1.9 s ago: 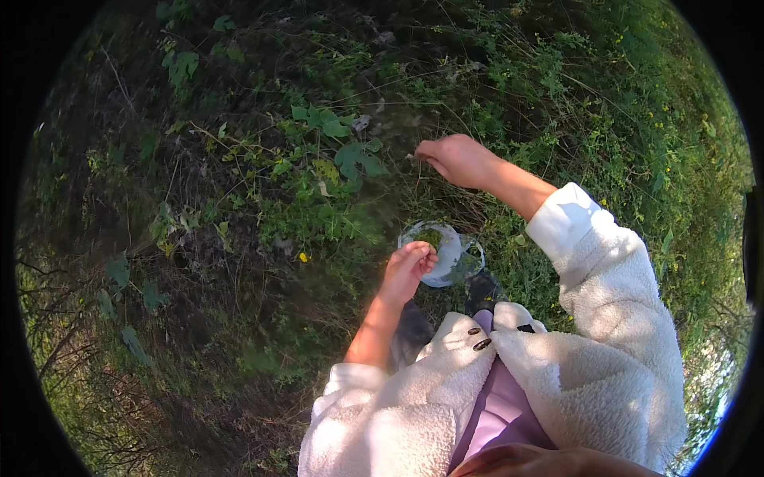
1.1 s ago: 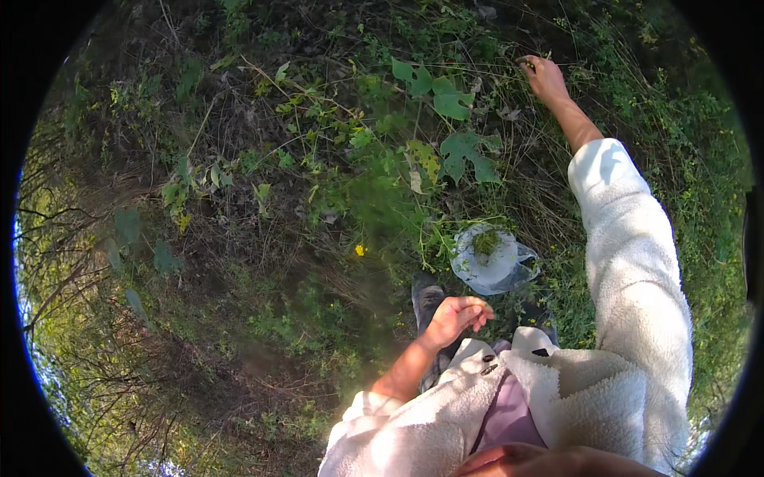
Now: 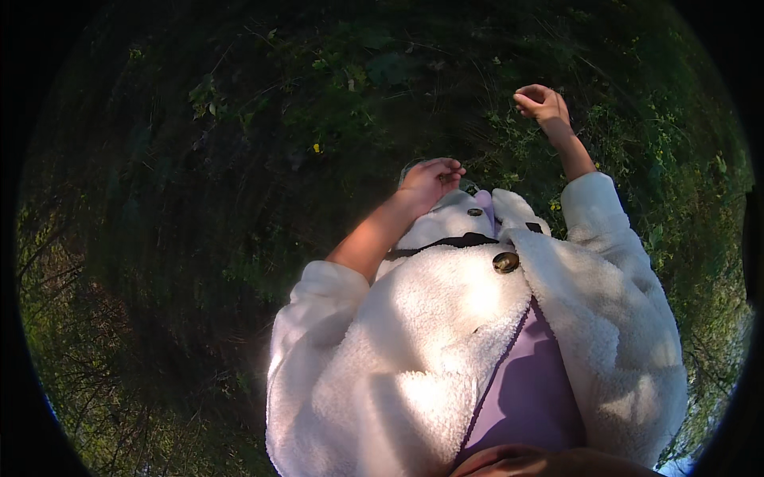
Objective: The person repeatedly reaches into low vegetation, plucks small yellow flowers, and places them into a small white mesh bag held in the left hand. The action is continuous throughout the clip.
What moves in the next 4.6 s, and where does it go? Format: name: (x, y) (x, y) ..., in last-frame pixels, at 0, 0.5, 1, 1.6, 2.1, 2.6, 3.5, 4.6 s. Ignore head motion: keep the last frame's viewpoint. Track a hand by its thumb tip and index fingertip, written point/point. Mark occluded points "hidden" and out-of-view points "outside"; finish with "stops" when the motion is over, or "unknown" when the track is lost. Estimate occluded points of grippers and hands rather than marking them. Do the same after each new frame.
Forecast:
handful of small flower buds: hidden hidden hidden (519, 126) (490, 157) hidden hidden hidden
left hand: (448, 163)/(455, 164) (457, 138)/(468, 138) (406, 181)/(416, 180) (483, 96)/(491, 105) (459, 126)/(469, 128) (430, 169)/(439, 160) (422, 213)/(438, 201) (417, 214)/(427, 204)
right hand: (521, 100)/(520, 98) (485, 133)/(475, 126) (535, 38)/(526, 48) (525, 116)/(517, 117) (498, 147)/(491, 153) (430, 161)/(415, 162) (430, 192)/(427, 200) (507, 27)/(507, 27)

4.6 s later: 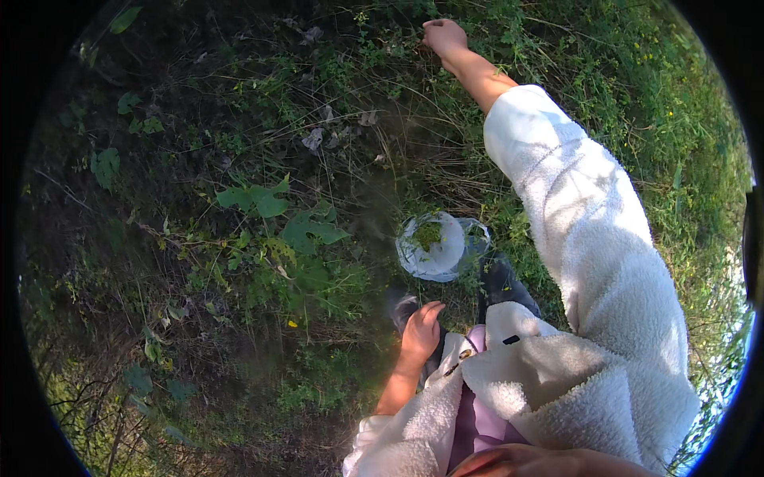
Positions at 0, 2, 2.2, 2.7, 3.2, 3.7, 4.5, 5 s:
handful of small flower buds: hidden hidden hidden hidden (475, 133) (548, 162) hidden hidden
left hand: (435, 320)/(441, 305) (427, 91)/(446, 98) (416, 89)/(425, 91) (433, 84)/(440, 93) (434, 84)/(438, 93) outside outside outside
right hand: (424, 28)/(423, 27) (470, 148)/(469, 167) (465, 151)/(465, 169) (444, 112)/(445, 130) (474, 116)/(474, 131) (539, 144)/(544, 163) outside outside

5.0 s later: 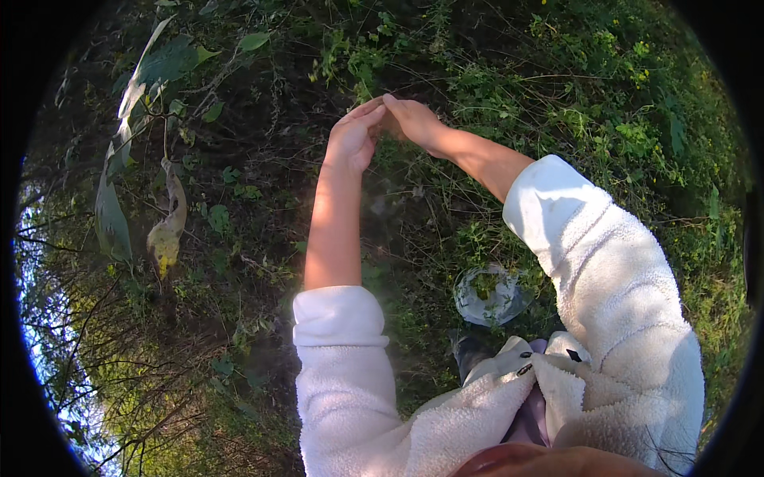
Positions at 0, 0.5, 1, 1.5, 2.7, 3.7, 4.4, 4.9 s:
leafy green plant sprig: (369, 91) (373, 110) (367, 149) (358, 167) (329, 138) (393, 196) (404, 236) (401, 233)
left hand: (380, 106)/(384, 98) (372, 129)/(385, 128) (368, 169)/(378, 171) (355, 184)/(364, 181) (408, 187)/(413, 182) (394, 257)/(400, 261) (409, 240)/(416, 238) (404, 239)/(417, 236)
right hand: (383, 97)/(379, 124) (379, 142)/(377, 161) (380, 189)/(380, 204) (379, 205)/(382, 226) (330, 121)/(331, 145) (400, 208)/(405, 225) (414, 262)/(422, 273) (417, 256)/(415, 265)

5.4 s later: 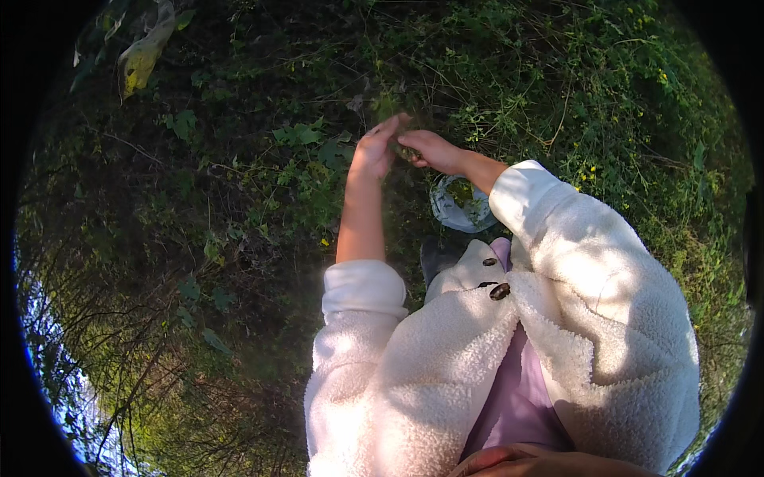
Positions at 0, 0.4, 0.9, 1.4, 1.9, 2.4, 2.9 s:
leafy green plant sprig: (387, 110) (379, 114) (385, 112) (375, 108) (375, 107) (384, 100) (380, 95)
left hand: (392, 116)/(402, 114) (379, 125)/(387, 121) (392, 123)/(398, 124) (390, 121)/(388, 126) (386, 120)/(388, 124) (397, 113)/(396, 123) (388, 120)/(382, 118)
right hand: (402, 135)/(401, 148) (401, 149)/(409, 165) (406, 140)/(417, 156) (393, 134)/(402, 143) (407, 131)/(415, 148) (401, 119)/(408, 134) (400, 114)/(406, 129)

